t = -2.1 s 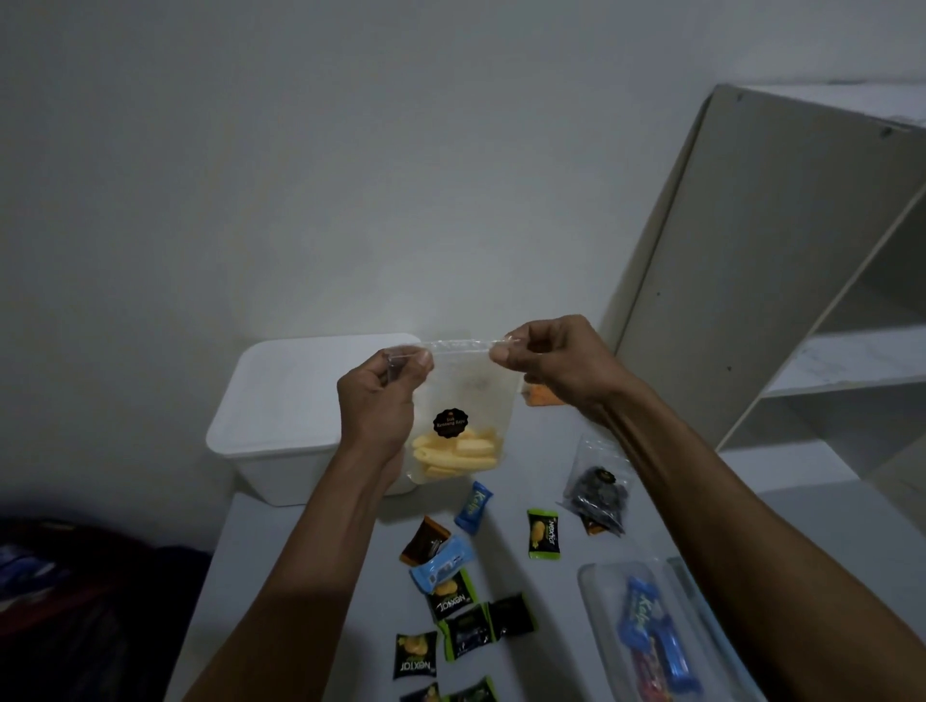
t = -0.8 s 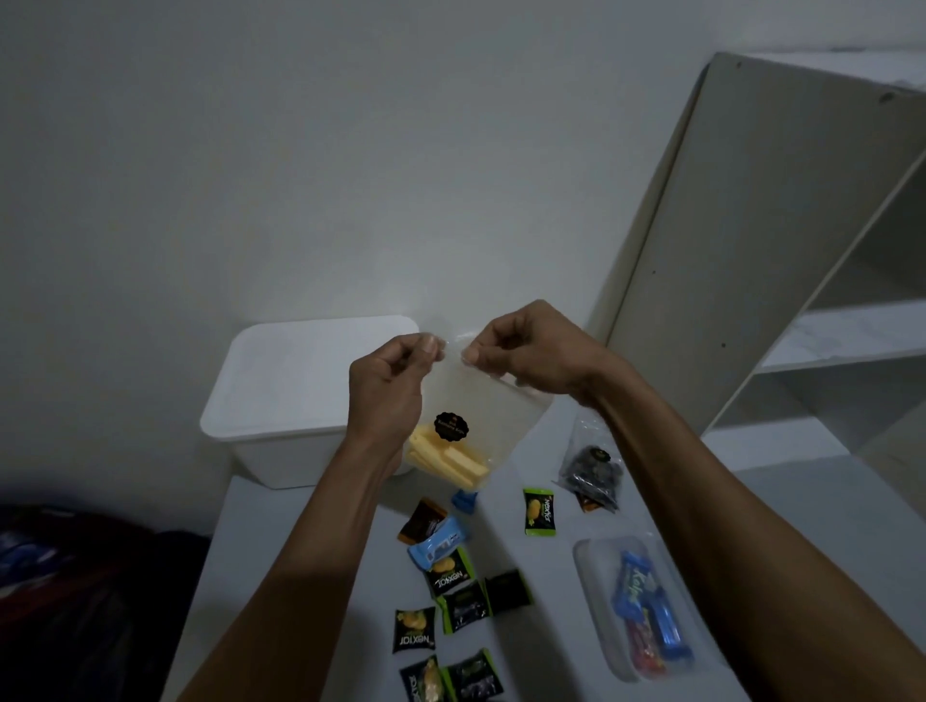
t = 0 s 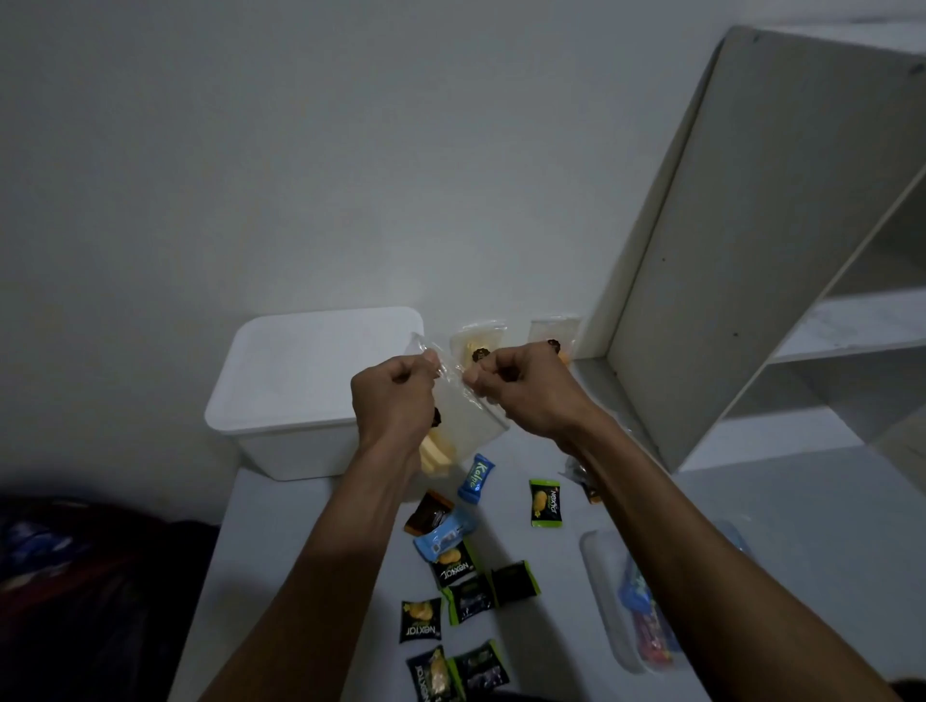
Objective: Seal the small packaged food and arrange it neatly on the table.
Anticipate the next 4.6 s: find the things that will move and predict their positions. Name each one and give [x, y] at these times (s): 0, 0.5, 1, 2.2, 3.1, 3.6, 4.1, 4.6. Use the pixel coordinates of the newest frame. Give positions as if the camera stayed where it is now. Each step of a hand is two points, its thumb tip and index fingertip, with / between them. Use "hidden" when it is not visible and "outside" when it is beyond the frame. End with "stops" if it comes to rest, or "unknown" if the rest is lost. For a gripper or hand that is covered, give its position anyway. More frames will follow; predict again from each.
clear bag of yellow snack sticks: [453, 417] [452, 412] [471, 414] [618, 280] [529, 269] [517, 286] [510, 319] [510, 319]
clear bag of dark snacks: [579, 469] [579, 469] [579, 469] [579, 469] [579, 469] [579, 469] [615, 380] [631, 338]
left hand: [433, 350]/[443, 366] [457, 372]/[467, 386] [475, 388]/[482, 401] [508, 348]/[513, 346] [457, 333]/[455, 338] [459, 337]/[440, 349] [586, 443]/[574, 444] [566, 423]/[571, 419]
right hand: [470, 371]/[467, 380] [473, 374]/[471, 389] [489, 384]/[485, 404] [599, 351]/[595, 353] [515, 330]/[514, 332] [525, 339]/[533, 331] [614, 451]/[619, 427] [588, 426]/[599, 394]

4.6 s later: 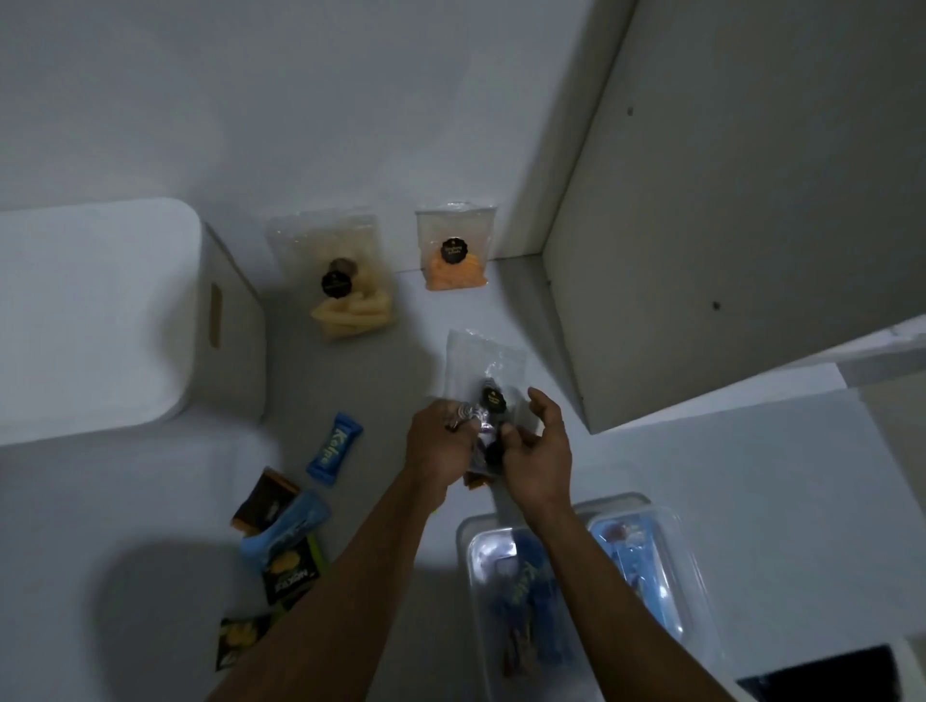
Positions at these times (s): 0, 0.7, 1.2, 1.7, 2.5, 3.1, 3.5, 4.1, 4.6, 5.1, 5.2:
clear bag of dark snacks: [486, 400] [430, 411] [461, 471] [433, 479] [341, 518] [330, 518] [333, 518] [344, 508] [351, 499] [365, 506] [351, 510]
left hand: [477, 419]/[480, 419] [402, 399]/[407, 398] [367, 333]/[379, 327] [385, 335]/[396, 347] [321, 375]/[330, 382] [324, 383]/[321, 389] [325, 380]/[319, 387] [314, 369]/[308, 367] [317, 363]/[318, 364] [301, 357]/[323, 372] [294, 353]/[314, 371]
right hand: [503, 427]/[524, 385] [459, 404]/[471, 379] [504, 340]/[498, 338] [436, 354]/[445, 341] [354, 375]/[364, 385] [371, 386]/[381, 381] [379, 383]/[397, 380] [399, 369]/[426, 378] [414, 344]/[416, 373] [409, 360]/[420, 388] [410, 367]/[415, 394]

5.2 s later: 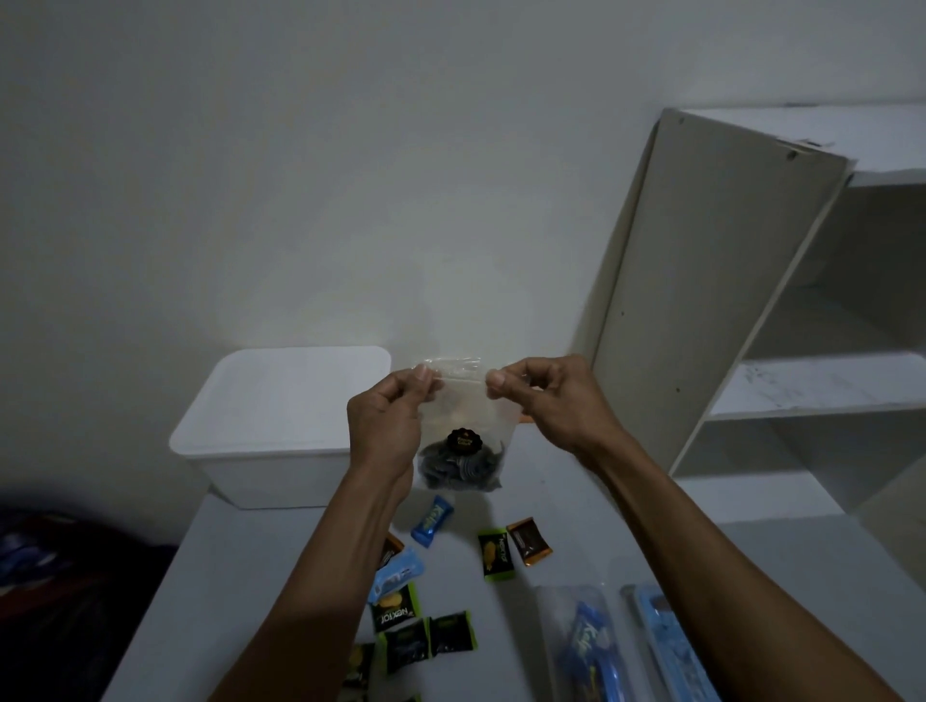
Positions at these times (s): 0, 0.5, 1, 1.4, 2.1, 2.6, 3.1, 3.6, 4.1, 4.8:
clear bag of dark snacks: [464, 434] [468, 444] [473, 451] [463, 447] [467, 459] [476, 479] [526, 468] [538, 416] [531, 401] [529, 403]
left hand: [426, 366]/[436, 376] [450, 375]/[455, 373] [449, 384]/[453, 403] [438, 392]/[450, 402] [453, 414]/[462, 432] [454, 417]/[461, 431] [482, 415]/[485, 416] [509, 384]/[513, 392] [507, 372]/[508, 374] [509, 370]/[497, 373]
right hand: [492, 369]/[491, 390] [475, 383]/[485, 403] [466, 391]/[467, 409] [470, 402]/[470, 415] [481, 422]/[479, 436] [491, 439]/[491, 450] [563, 423]/[560, 426] [572, 381]/[570, 387] [558, 370]/[559, 378] [549, 378]/[557, 369]

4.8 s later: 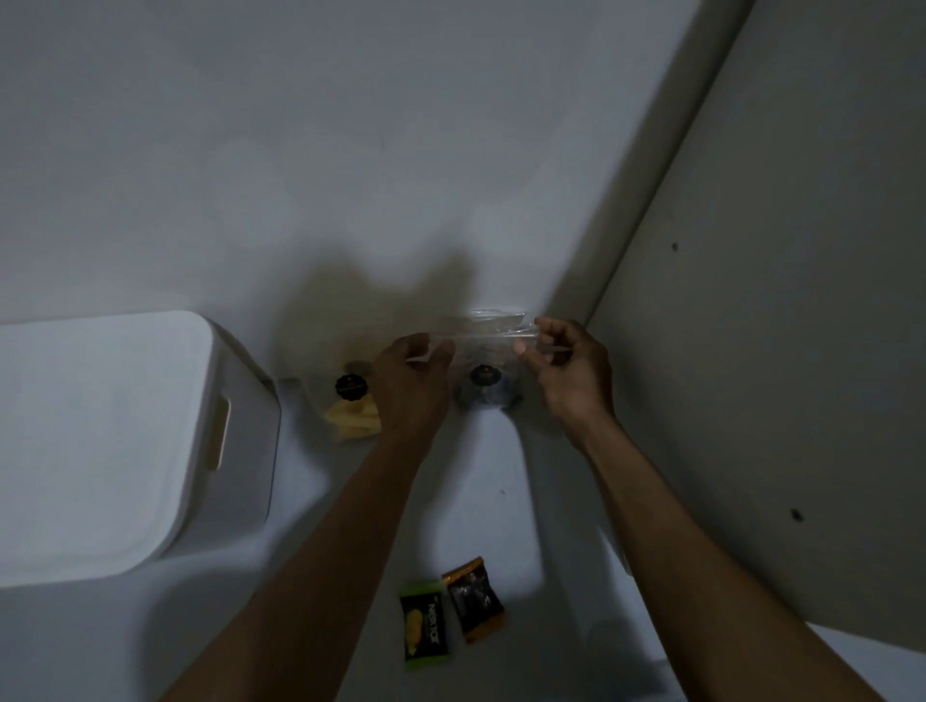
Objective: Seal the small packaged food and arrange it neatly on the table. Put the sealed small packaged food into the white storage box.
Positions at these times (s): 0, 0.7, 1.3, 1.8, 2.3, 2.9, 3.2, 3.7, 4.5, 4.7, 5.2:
white storage box lid: [65, 441] [65, 441] [65, 441] [87, 427] [80, 419] outside outside outside [203, 679] [200, 655] [200, 655]
left hand: [444, 338]/[427, 336] [420, 358]/[392, 351] outside outside outside outside outside outside outside outside outside/[170, 609]
right hand: [518, 343]/[534, 322] [508, 375]/[558, 323] [89, 526]/[157, 452] [65, 502]/[165, 432] [31, 516]/[127, 442] outside outside outside outside outside [342, 681]/[396, 610]

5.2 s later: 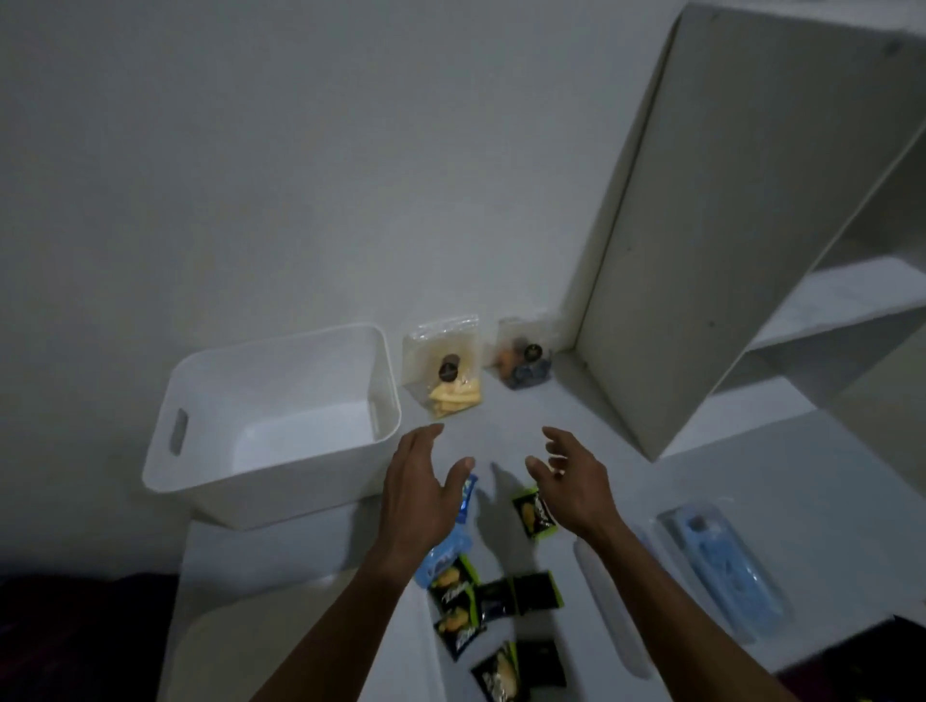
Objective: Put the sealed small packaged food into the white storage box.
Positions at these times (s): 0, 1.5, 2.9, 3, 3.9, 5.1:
clear bag of yellow snack sticks: [449, 372] [461, 361] [318, 384] [322, 386] [335, 397] [335, 397]
clear bag of dark snacks: [530, 355] [541, 351] [341, 391] stops
left hand: [466, 457]/[440, 424] [460, 318]/[454, 324] [305, 337]/[300, 340] [307, 343]/[305, 345] [340, 321]/[330, 315] [448, 341]/[444, 341]
right hand: [529, 463]/[543, 433] [556, 320]/[550, 321] [335, 351]/[341, 350] [339, 354]/[346, 354] [388, 342]/[398, 328] [538, 331]/[539, 326]

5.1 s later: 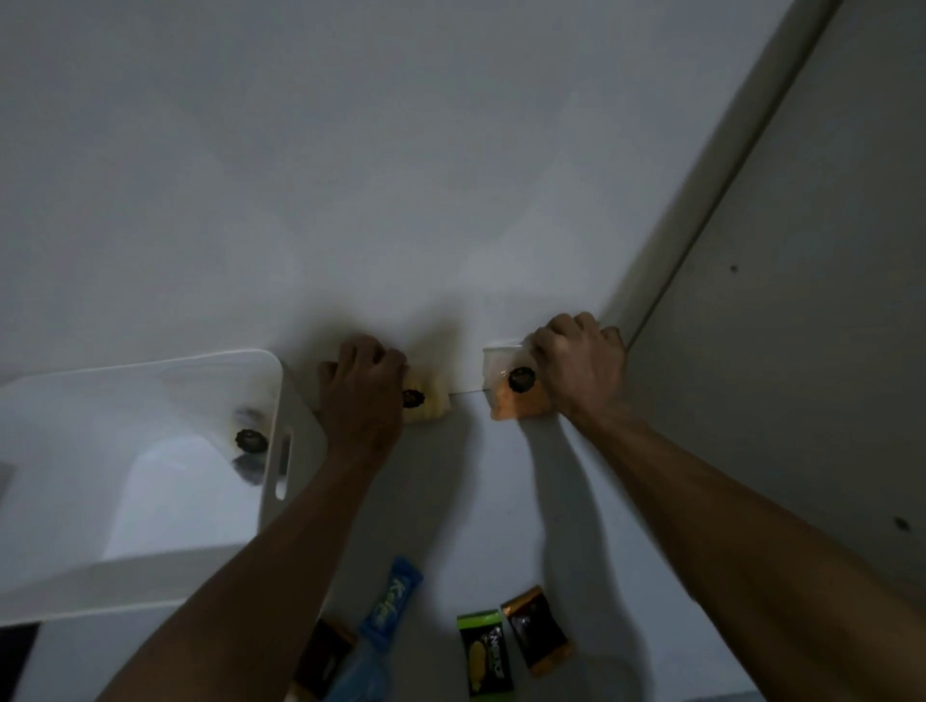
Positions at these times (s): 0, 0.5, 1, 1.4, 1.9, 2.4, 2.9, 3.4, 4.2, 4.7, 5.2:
clear bag of pale yellow snacks: [418, 391] [375, 400] [63, 441] [143, 460] [224, 465] [214, 468] [238, 478] [238, 478] hidden hidden hidden
clear bag of orange snacks: [519, 381] [505, 393] [71, 497] [158, 530] [227, 520] [237, 511] [239, 510] [239, 510] hidden hidden hidden
left hand: [397, 373]/[391, 373] [347, 350]/[342, 357] outside/[27, 374] [124, 429]/[125, 436] [212, 434]/[221, 427] [211, 430]/[215, 424] [37, 466]/[42, 434] outside/[312, 638] outside outside outside
right hand: [546, 365]/[548, 357] [510, 339]/[505, 320] [40, 394]/[67, 392] [139, 485]/[155, 477] [186, 474]/[215, 457] [209, 466]/[230, 445] [132, 509]/[175, 449] outside outside outside outside

